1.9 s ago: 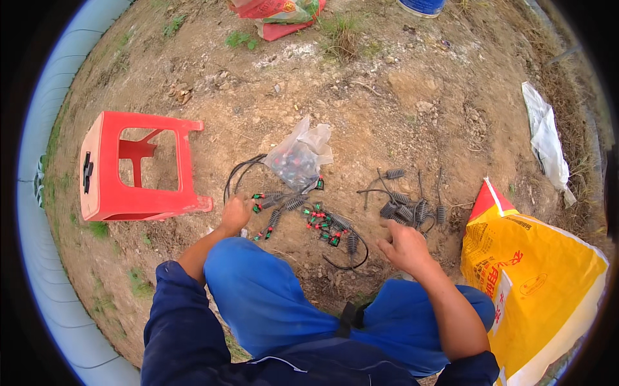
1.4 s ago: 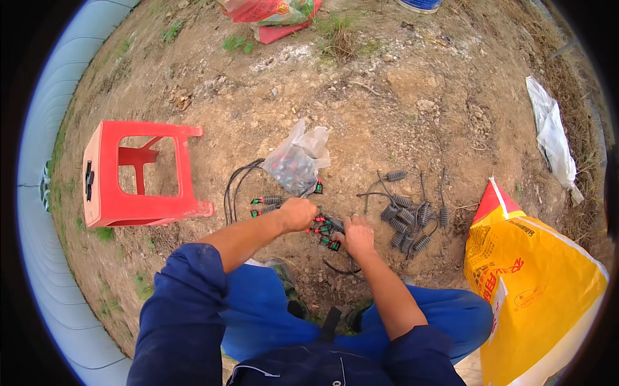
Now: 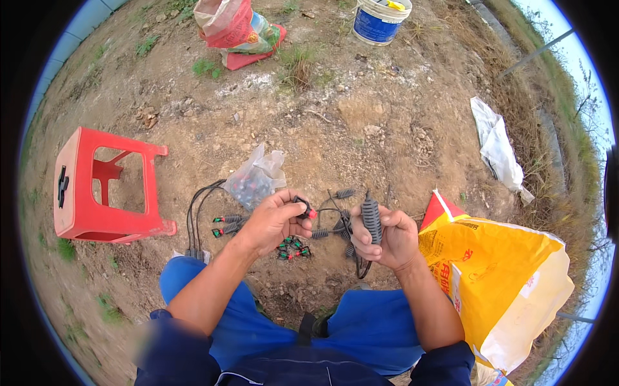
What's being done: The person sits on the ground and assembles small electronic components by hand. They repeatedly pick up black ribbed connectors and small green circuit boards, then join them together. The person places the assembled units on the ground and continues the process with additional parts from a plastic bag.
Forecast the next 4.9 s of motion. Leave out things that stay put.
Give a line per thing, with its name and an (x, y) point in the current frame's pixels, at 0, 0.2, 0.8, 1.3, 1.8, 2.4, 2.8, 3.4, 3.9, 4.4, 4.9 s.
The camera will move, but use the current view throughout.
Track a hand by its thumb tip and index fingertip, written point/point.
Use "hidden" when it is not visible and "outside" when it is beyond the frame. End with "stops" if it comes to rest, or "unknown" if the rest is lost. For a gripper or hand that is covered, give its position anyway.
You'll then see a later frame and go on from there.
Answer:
ribbed weight with long black tube: (370, 220) (397, 199) (394, 207) (363, 216) (336, 227) (328, 232) (319, 244) (319, 247) (322, 245) (317, 251) (317, 252)
green, black and red nozzle: (304, 208) (312, 206) (306, 203) (302, 207) (306, 214) (306, 222) (301, 233) (298, 235) (302, 237) (299, 242) (300, 243)
left hand: (304, 204)/(309, 203) (311, 190)/(313, 196) (311, 180)/(314, 201) (306, 175)/(309, 206) (309, 182)/(310, 214) (311, 188)/(306, 214) (305, 202)/(298, 226) (298, 206)/(291, 229) (303, 207)/(297, 229) (304, 211)/(298, 234) (301, 210)/(295, 234)
right hand: (386, 216)/(353, 210) (413, 193)/(381, 185) (416, 192)/(382, 198) (377, 203)/(347, 210) (330, 235)/(331, 217) (320, 241)/(329, 221) (309, 250)/(317, 234) (305, 242)/(306, 246) (311, 242)/(310, 245) (308, 255)/(313, 241) (307, 257)/(317, 242)

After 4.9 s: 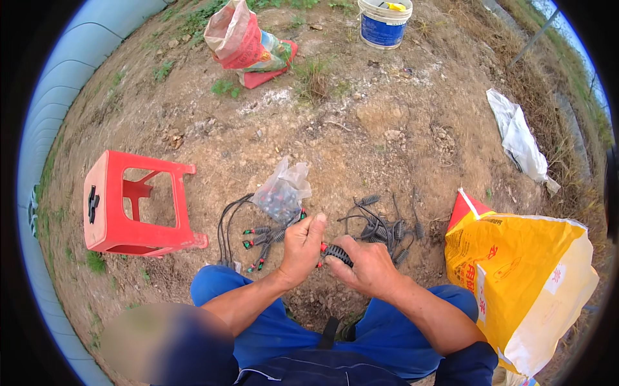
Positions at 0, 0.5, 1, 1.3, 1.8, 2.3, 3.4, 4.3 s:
ribbed weight with long black tube: (339, 256) (361, 236) (362, 239) (361, 236) (256, 219) (205, 240) (226, 257) (226, 257)
green, black and red nozzle: (321, 247) (323, 226) (326, 230) (320, 229) (250, 268) (220, 284) (224, 272) (224, 272)
left hand: (323, 216)/(318, 240) (317, 200)/(329, 225) (332, 211)/(335, 225) (337, 233)/(338, 206) (264, 229)/(258, 223) (213, 241)/(215, 242) (287, 241)/(284, 235) (280, 246)/(278, 234)
right hand: (329, 261)/(339, 247) (353, 241)/(351, 228) (353, 243)/(350, 227) (357, 246)/(359, 221) (363, 246)/(358, 235) (283, 182)/(283, 178) (352, 259)/(351, 244) (363, 271)/(361, 257)

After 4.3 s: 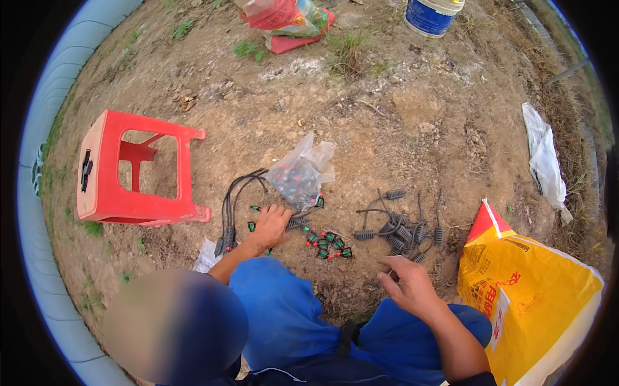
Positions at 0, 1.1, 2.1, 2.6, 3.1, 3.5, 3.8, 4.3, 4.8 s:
ribbed weight with short black tube: (364, 234) (363, 240) (456, 201) (419, 215) (426, 207) (401, 214) (391, 209) (416, 239) (429, 239)
left hand: (289, 230)/(287, 217) (302, 217)/(299, 210) (397, 243)/(399, 245) (388, 221)/(396, 204) (375, 197)/(380, 192) (390, 210)/(391, 193) (394, 212)/(388, 195) (347, 197)/(345, 202) (321, 241)/(320, 233)
right hand: (382, 278)/(383, 262) (362, 247)/(362, 241) (465, 200)/(457, 181) (423, 219)/(422, 197) (428, 213)/(432, 191) (409, 217)/(403, 207) (398, 229)/(400, 219) (413, 245)/(410, 223) (429, 243)/(418, 224)

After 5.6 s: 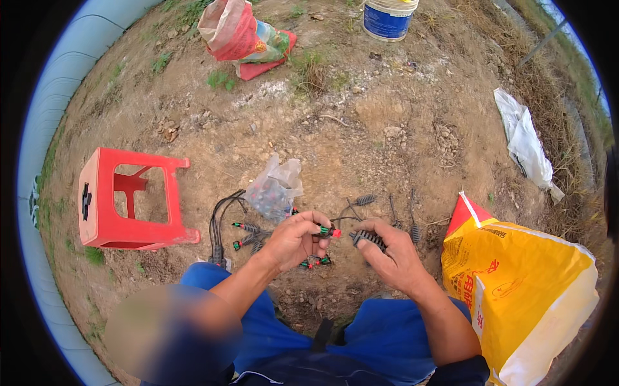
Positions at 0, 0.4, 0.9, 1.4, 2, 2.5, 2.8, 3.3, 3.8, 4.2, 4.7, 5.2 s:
ribbed weight with short black tube: (369, 241) (336, 248) (313, 256) (310, 265) (311, 267) (290, 235) (251, 217) stops
green, black and red nozzle: (326, 232) (319, 238) (309, 240) (307, 252) (305, 258) (277, 236) (261, 230) (235, 219) stops
ribbed weight with short black tube: hidden hidden hidden hidden hidden hidden (373, 222) (370, 214) (357, 281) (357, 274) (383, 245) (366, 271)
green, black and red nozzle: hidden hidden hidden hidden hidden hidden hidden hidden hidden (312, 246) (308, 225) (293, 211)
left hand: (320, 225)/(326, 227) (332, 212)/(336, 223) (320, 207)/(326, 232) (323, 222)/(320, 243) (322, 226)/(315, 244) (277, 215)/(278, 233) (240, 217)/(247, 227) (289, 251)/(284, 246) (304, 259)/(305, 253) (315, 252)/(310, 250) (311, 226)/(323, 225) (294, 194)/(297, 198)
right hand: (363, 244)/(360, 228) (350, 248)/(348, 232) (336, 255)/(335, 235) (328, 265)/(335, 248) (326, 262)/(332, 252) (332, 224)/(339, 219) (358, 220)/(365, 214) (351, 215)/(349, 213) (352, 232)/(338, 233) (357, 226)/(344, 227) (363, 234)/(366, 232) (351, 230)/(352, 233)

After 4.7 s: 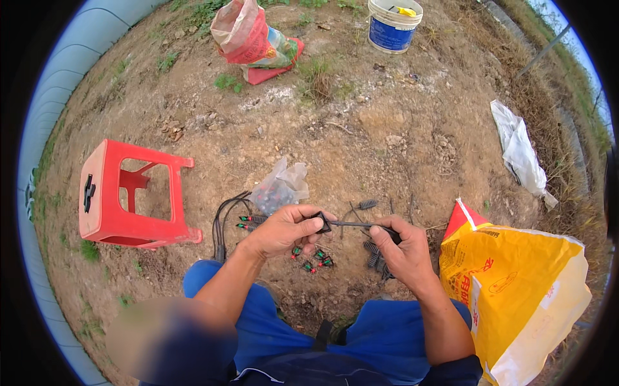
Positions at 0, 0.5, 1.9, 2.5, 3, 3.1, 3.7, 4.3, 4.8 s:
ribbed weight with short black tube: (391, 241) (374, 266) (376, 249) (378, 247) (385, 262) (384, 263) (387, 236) (392, 221) (382, 226)
green, black and red nozzle: (320, 223) (305, 210) (314, 206) (314, 213) (301, 211) (300, 210) (290, 209) (294, 210) (296, 214)
left hand: (323, 223)/(334, 223) (306, 193)/(309, 197) (315, 195)/(317, 198) (323, 207)/(324, 208) (321, 212)/(319, 211) (318, 212)/(316, 210) (312, 213)/(311, 212) (316, 216)/(313, 214) (318, 221)/(315, 220)
right hand: (372, 231)/(374, 230) (361, 227)/(361, 231) (363, 222)/(364, 224) (364, 224)/(365, 224) (366, 232)/(362, 222) (369, 240)/(363, 228) (378, 246)/(374, 220) (385, 235)/(389, 211) (385, 240)/(381, 209)

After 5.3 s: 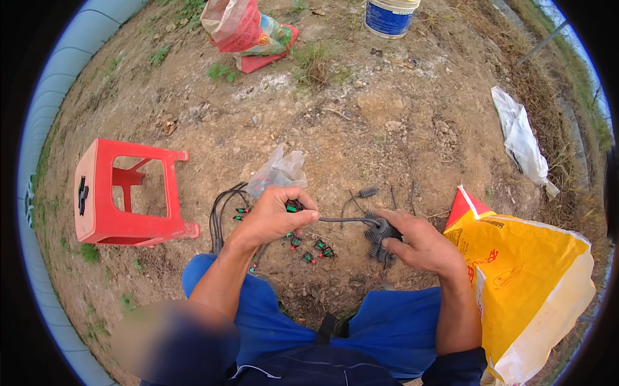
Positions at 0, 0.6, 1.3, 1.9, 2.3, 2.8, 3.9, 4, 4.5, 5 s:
ribbed weight with short black tube: (385, 231) (384, 228) (350, 237) (337, 251) (338, 250) (281, 207) (258, 213) stops
green, black and red nozzle: (294, 207) (299, 208) (323, 226) (322, 241) (323, 243) (254, 221) (238, 217) stops
ribbed weight with short black tube: hidden hidden (374, 216) (374, 216) (374, 216) (374, 216) (374, 216) (374, 216) (374, 214) (377, 196)
green, black and red nozzle: hidden hidden hidden hidden hidden hidden hidden (304, 239) (310, 244) (311, 202)
left hand: (316, 216)/(313, 214) (321, 218)/(317, 215) (326, 201)/(325, 224) (324, 210)/(319, 234) (323, 213)/(319, 233) (250, 208)/(251, 219) (297, 245)/(298, 239) (298, 246)/(299, 239) (313, 243)/(310, 236) (309, 194)/(315, 187)
right hand: (389, 243)/(380, 210) (389, 241)/(380, 208) (344, 249)/(352, 231) (329, 258)/(339, 241) (327, 254)/(332, 248) (332, 239)/(332, 221) (378, 231)/(381, 228) (378, 224)/(382, 221) (361, 211)/(364, 207) (366, 196)/(368, 191)

